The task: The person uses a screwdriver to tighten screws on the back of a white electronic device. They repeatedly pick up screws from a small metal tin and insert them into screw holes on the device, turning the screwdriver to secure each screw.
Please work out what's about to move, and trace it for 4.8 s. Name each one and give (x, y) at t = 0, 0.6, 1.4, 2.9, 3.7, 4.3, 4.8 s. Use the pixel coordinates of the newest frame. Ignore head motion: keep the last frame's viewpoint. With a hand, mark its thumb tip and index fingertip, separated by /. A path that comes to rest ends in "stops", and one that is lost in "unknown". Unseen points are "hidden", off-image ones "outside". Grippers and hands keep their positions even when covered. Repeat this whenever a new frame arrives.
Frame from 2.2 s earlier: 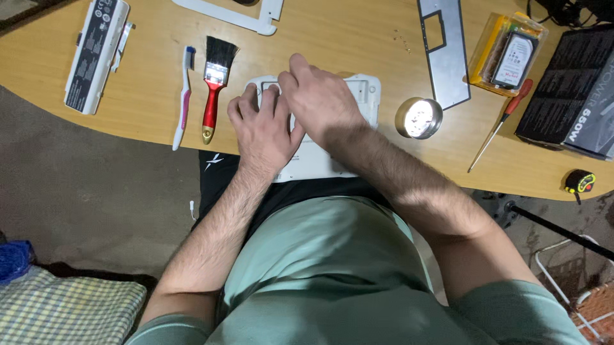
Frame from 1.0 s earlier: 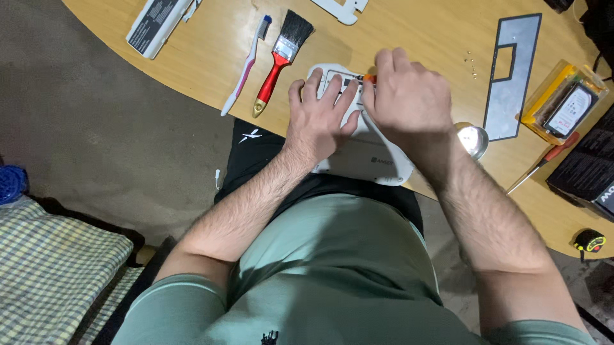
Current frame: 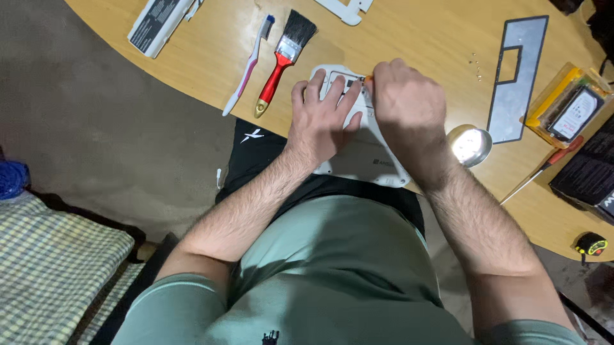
orange-handled screwdriver: (369, 80) (372, 80) (368, 79) (467, 189) (514, 176) stops
white netbook: (359, 127) (359, 127) (359, 127) (370, 122) (396, 126) (403, 125) (403, 125)
left hand: (357, 108)/(355, 83) (357, 110)/(356, 82) (358, 109)/(356, 82) (387, 142)/(396, 125) (428, 162)/(431, 153) stops
right hand: (372, 77)/(385, 89) (374, 78)/(388, 74) (373, 78)/(381, 83) (471, 181)/(467, 184) (504, 166)/(520, 173) (505, 165)/(514, 168) (508, 163)/(517, 168)

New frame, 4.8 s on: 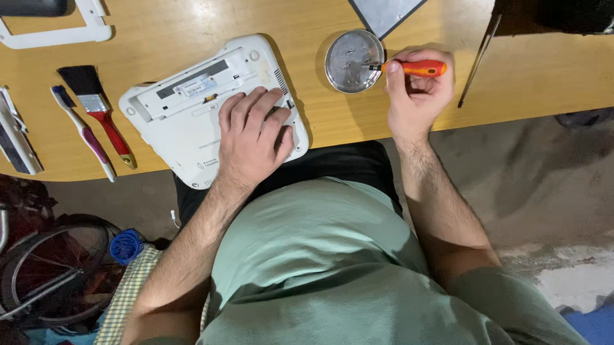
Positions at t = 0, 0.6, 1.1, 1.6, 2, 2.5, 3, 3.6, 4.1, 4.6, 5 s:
orange-handled screwdriver: (408, 68) (402, 66) (402, 67) (404, 66) (406, 71) (392, 82) (420, 64) (414, 66) (419, 68) (412, 72) (406, 70)
left hand: (287, 121)/(286, 111) (288, 122)/(286, 112) (287, 121)/(286, 113) (288, 122)/(287, 111) (287, 122)/(287, 111) (287, 121)/(287, 112) (289, 121)/(287, 111) (326, 104)/(315, 84) (345, 80)/(332, 65) (339, 78)/(329, 79) (337, 79)/(331, 76)
right hand: (394, 60)/(409, 60) (385, 59)/(405, 58) (384, 59)/(403, 59) (387, 58)/(407, 59) (390, 61)/(406, 63) (371, 75)/(389, 73) (408, 49)/(434, 49) (403, 52)/(427, 55) (408, 54)/(432, 57) (400, 60)/(426, 56) (390, 60)/(419, 57)

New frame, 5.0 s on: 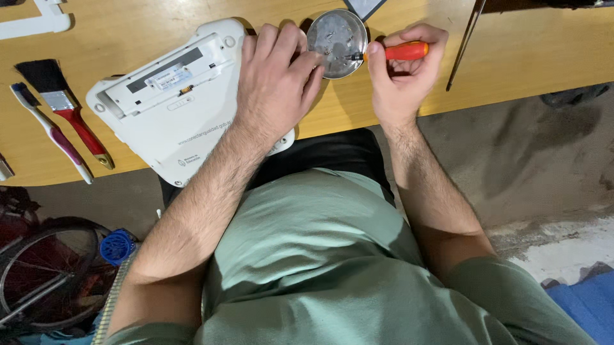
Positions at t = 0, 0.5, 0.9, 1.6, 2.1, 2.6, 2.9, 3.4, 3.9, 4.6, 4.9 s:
orange-handled screwdriver: (391, 53) (407, 49) (400, 54) (385, 49) (399, 57) (398, 56) (402, 53) (406, 44) (404, 46) stops
left hand: (319, 65)/(312, 62) (328, 74)/(309, 55) (332, 85)/outside (328, 86)/(305, 3) (329, 85)/(308, 8) (329, 85)/(310, 8) (331, 84)/(313, 10) (338, 85)/(325, 32) (356, 68)/(345, 61) (321, 39)/(315, 33) (305, 50)/(309, 14)
right hand: (374, 42)/(404, 38) (399, 37)/(424, 34) (391, 41)/(414, 39) (370, 44)/(398, 40) (389, 47)/(410, 44) (386, 49)/(408, 43) (391, 40)/(419, 34) (398, 25)/(426, 29) (404, 28)/(425, 34) (389, 33)/(414, 32) (393, 36)/(417, 31)

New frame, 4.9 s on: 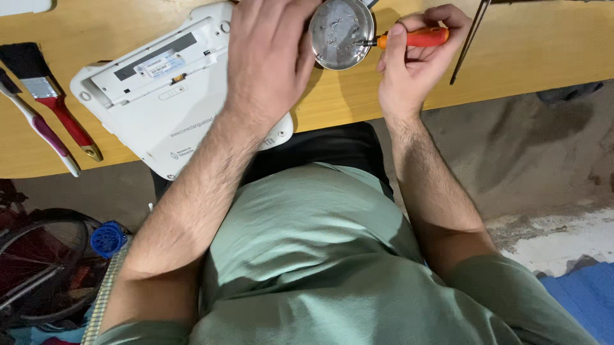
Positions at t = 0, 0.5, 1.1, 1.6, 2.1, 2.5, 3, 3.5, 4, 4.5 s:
orange-handled screwdriver: (409, 38) (406, 39) (392, 37) (403, 36) (400, 41) (399, 42) (401, 33) stops
left hand: (307, 37)/outside (336, 76)/outside (334, 72)/(325, 6) (340, 66)/(333, 4) (345, 51)/(331, 49) (344, 53)/(332, 49) (337, 50)/(327, 44) (337, 47)/(330, 18) (342, 44)/(340, 38) (339, 46)/(334, 42)
right hand: (400, 25)/(426, 20) (398, 27)/(424, 18) (379, 27)/(407, 24) (394, 23)/(419, 25) (390, 31)/(416, 30) (387, 30)/(414, 28) (390, 24)/(418, 27) (404, 19)/(427, 21) stops

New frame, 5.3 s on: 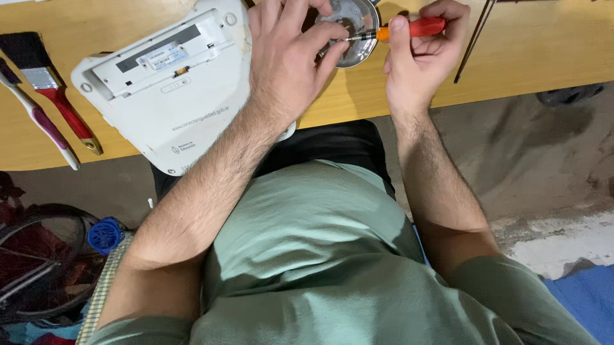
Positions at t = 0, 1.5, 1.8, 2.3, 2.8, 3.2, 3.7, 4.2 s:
orange-handled screwdriver: (404, 31) (235, 236) (245, 228) (250, 224) (231, 161) (148, 47) (142, 56) (142, 55)
white netbook: (188, 83) (188, 83) (188, 83) (188, 83) (188, 83) (194, 99) (197, 100) (190, 101)
tiny metal screw: (345, 39) (183, 232) (197, 227) (207, 215) (187, 171) (106, 73) hidden hidden
left hand: (346, 37)/(341, 34) (195, 224)/(186, 228) (203, 220)/(195, 227) (213, 203)/(206, 212) (204, 166)/(186, 151) (188, 99)/(141, 72) (192, 102)/(139, 64) (187, 99)/(136, 64)
right hand: (402, 15)/(424, 21) (202, 239)/(223, 221) (217, 231)/(232, 213) (221, 228)/(246, 215) (208, 165)/(219, 147) (141, 53)/(137, 36) (135, 57)/(135, 45) (137, 56)/(134, 45)

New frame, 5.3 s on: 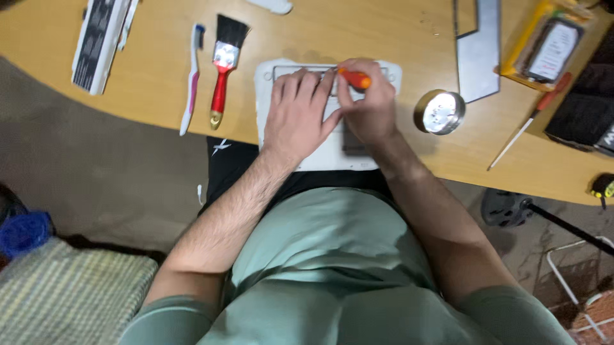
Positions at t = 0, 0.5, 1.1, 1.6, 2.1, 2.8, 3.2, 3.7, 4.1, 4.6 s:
orange-handled screwdriver: (353, 78) (347, 75) (339, 73) (338, 69) stops
left hand: (344, 109)/(330, 71) (344, 106)/(326, 87) (342, 110)/(327, 72) stops
right hand: (344, 74)/(347, 66) (340, 82)/(338, 77) (345, 74)/(349, 72) (348, 74)/(352, 68) (348, 70)/(350, 73) (337, 61)/(358, 79) (340, 66)/(358, 77) (340, 62)/(357, 81) (340, 69)/(358, 76) (338, 67)/(356, 74)

